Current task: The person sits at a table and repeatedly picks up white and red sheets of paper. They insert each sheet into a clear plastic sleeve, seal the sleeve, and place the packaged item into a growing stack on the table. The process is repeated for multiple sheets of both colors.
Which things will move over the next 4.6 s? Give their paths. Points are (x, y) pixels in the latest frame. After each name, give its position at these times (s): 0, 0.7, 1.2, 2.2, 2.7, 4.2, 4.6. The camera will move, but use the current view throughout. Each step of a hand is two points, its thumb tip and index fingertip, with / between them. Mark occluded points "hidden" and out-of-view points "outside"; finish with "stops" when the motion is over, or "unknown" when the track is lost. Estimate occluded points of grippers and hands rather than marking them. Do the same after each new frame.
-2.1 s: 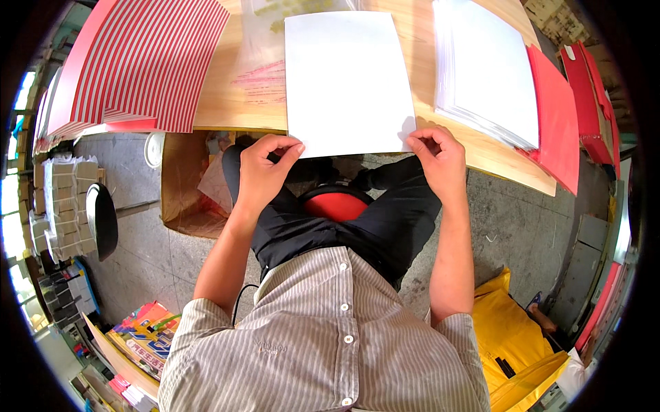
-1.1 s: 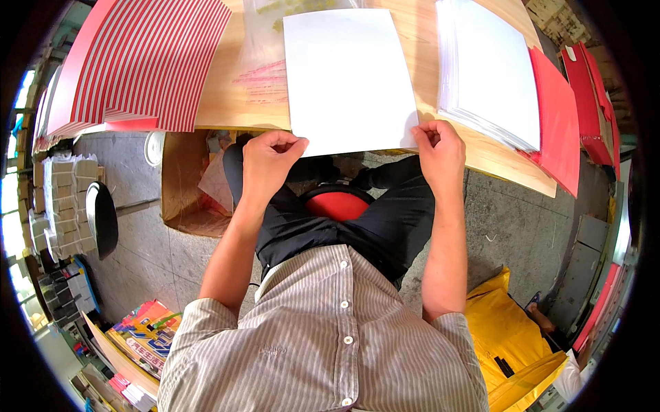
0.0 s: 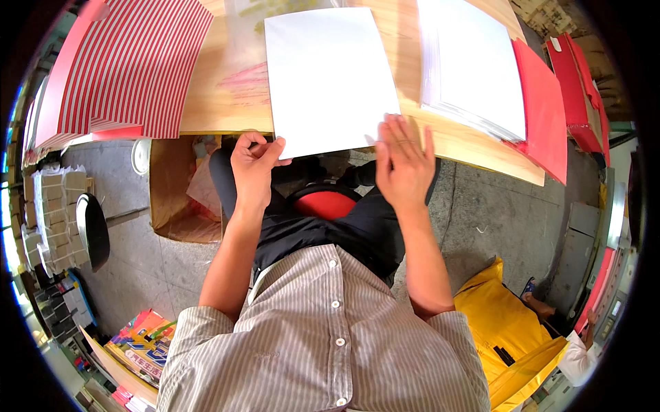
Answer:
white sheets in a clear sleeve: (330, 80) (335, 81) (416, 32) (479, 55) stops
left hand: (278, 139)/(266, 141) (287, 147)/(274, 147) (278, 151)/(274, 134) (279, 172)/(277, 153) (81, 148)/(60, 125) (58, 125)/(64, 101) (64, 123)/(55, 90)
right hand: (380, 141)/(384, 126) (357, 137)/(352, 134) (457, 120)/(455, 112) (499, 120)/(488, 130) (357, 125)/(357, 112) (331, 102)/(334, 77) (331, 103)/(335, 80)

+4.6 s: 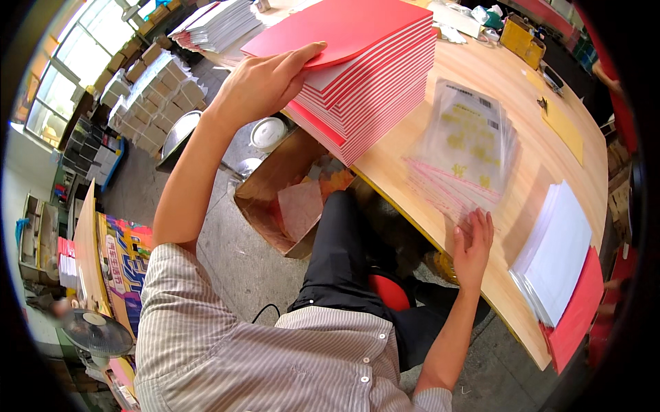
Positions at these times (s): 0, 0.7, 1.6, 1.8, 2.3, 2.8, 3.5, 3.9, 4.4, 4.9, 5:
bunch of red sheets: (335, 28) (355, 17) (409, 44) (474, 214) (462, 230) (458, 217) (446, 243) (438, 302) (442, 315) stops
left hand: (300, 71)/(321, 43) (309, 53)/(314, 36) outside (430, 140)/(432, 123) (425, 178)/(432, 164) (420, 172)/(423, 160) (401, 192)/(408, 176) (425, 222)/(432, 212) (446, 172)/(451, 161) stops
right hand: (460, 231)/(471, 215) (460, 230)/(470, 217) (533, 297)/(561, 267) (526, 332)/(532, 260) (477, 293)/(497, 270) (488, 266)/(501, 248) (470, 302)/(474, 292) (448, 348)/(465, 335) (447, 366)/(462, 355) stops

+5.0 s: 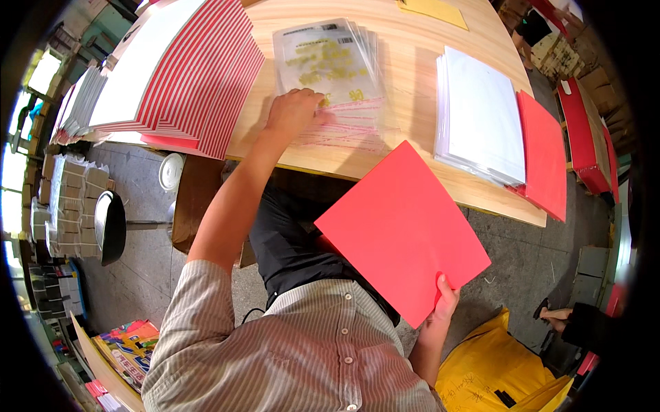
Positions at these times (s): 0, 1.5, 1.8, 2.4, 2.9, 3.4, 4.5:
bunch of red sheets: (404, 233) (412, 247) (395, 246) (387, 252) (406, 243) (407, 240) (408, 238)
clear printed plastic sleeve: (324, 74) (328, 101) (326, 98) (323, 118) (325, 128) (334, 122) (329, 128)
left hand: (318, 108)/(319, 98) (337, 165)/(342, 149) (330, 160)/(337, 152) (340, 172)/(338, 170) (340, 196)/(339, 192) (336, 197)/(339, 193) (335, 204)/(341, 195)
right hand: (440, 274)/(448, 257) (448, 289)/(453, 272) (437, 282)/(442, 266) (432, 286)/(438, 267) (440, 284)/(445, 267) (434, 284)/(443, 269) (431, 284)/(440, 270)

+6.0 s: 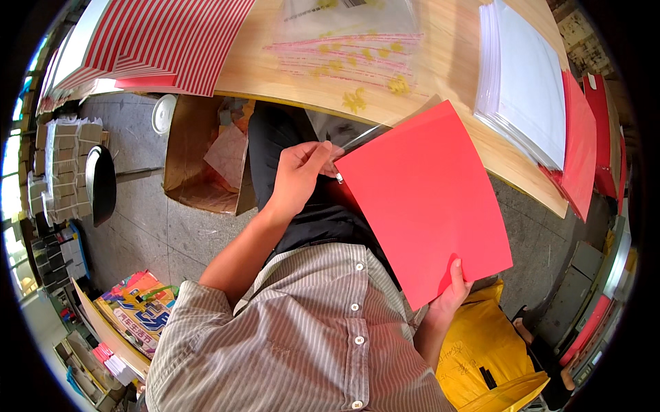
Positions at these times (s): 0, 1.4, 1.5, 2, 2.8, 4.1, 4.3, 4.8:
bunch of red sheets: (428, 201) (425, 200) (424, 200) (421, 196) (415, 196) (410, 200) (411, 200) (418, 201)
clear printed plastic sleeve: (353, 64) (352, 65) (352, 65) (353, 61) (354, 62) (353, 63) (358, 64) (369, 75)
left hand: (328, 143)/(341, 153) (326, 147)/(337, 156) (324, 146)/(337, 155) (338, 166)/(346, 150) (337, 170)/(346, 153) (402, 159)/(407, 153) (405, 162)/(411, 157) (403, 166)/(413, 164)
right hand: (456, 261)/(468, 243) (454, 258)/(465, 242) (453, 259)/(464, 242) (450, 255)/(459, 239) (448, 255)/(452, 237) (441, 259)/(444, 241) stops

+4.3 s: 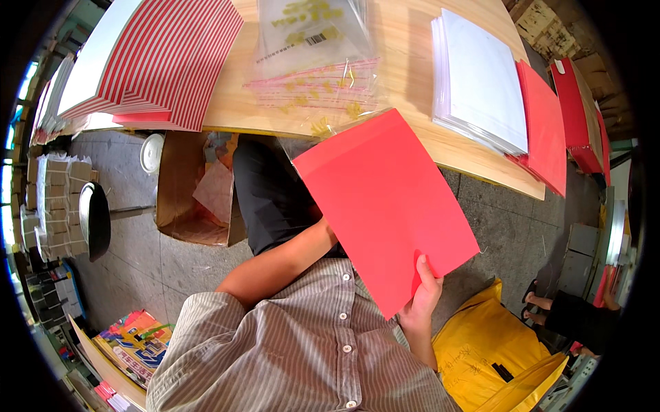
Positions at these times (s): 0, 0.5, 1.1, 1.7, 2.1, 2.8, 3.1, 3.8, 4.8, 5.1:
bunch of red sheets: (387, 208) (394, 207) (384, 181) (382, 168) (380, 148) (373, 145) (383, 126) (380, 104) (353, 87) (354, 89)
clear printed plastic sleeve: (325, 93) (336, 102) (349, 106) (356, 106) (362, 110) (363, 119) (377, 110) (378, 103) (349, 91) (351, 93)
left hand: (376, 175)/(382, 169) (376, 179)/(386, 176) (372, 200)/(386, 198) (373, 210)/(387, 206) (366, 198)/(372, 187) (360, 200)/(364, 192) (360, 196)/(370, 187) (364, 171)/(374, 165) (332, 150)/(344, 151) (331, 153)/(341, 155)
right hand: (425, 256)/(425, 241) (423, 260)/(423, 244) (415, 232)/(418, 218) (407, 238)/(407, 232) (398, 212)/(395, 205) (390, 211)/(387, 199) (394, 190)/(392, 179) (386, 163)/(389, 147) (373, 135)/(364, 125) (390, 187)/(379, 178)

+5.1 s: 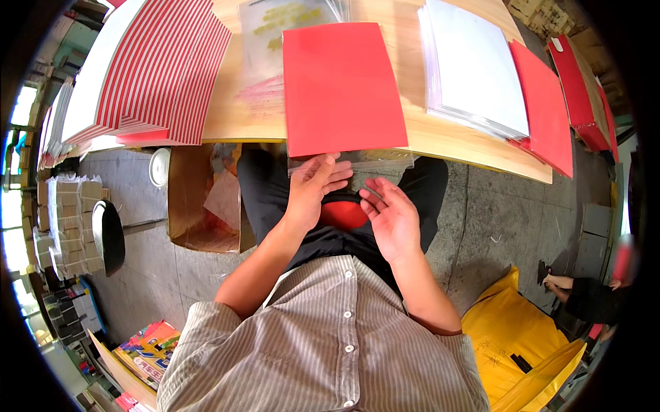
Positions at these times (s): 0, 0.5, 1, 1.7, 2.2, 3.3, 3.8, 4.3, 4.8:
thin adhesive backing strip: (356, 168) (338, 167) (335, 168) (328, 167) (328, 168) (227, 203) hidden hidden hidden
left hand: (326, 154)/(337, 154) (322, 148)/(330, 153) (321, 172)/(332, 180) (393, 162)/(400, 151) (394, 161)/(403, 156) (215, 223)/(215, 223) (203, 224)/(190, 209) (295, 181)/(292, 152) (293, 158)/(295, 152)
right hand: (387, 183)/(376, 175) (354, 162)/(347, 165) (370, 168)/(363, 165) (407, 161)/(399, 153) (415, 156)/(404, 153) (425, 152)/(418, 155) (427, 154)/(420, 155) (420, 155)/(412, 157) (393, 155)/(395, 141)

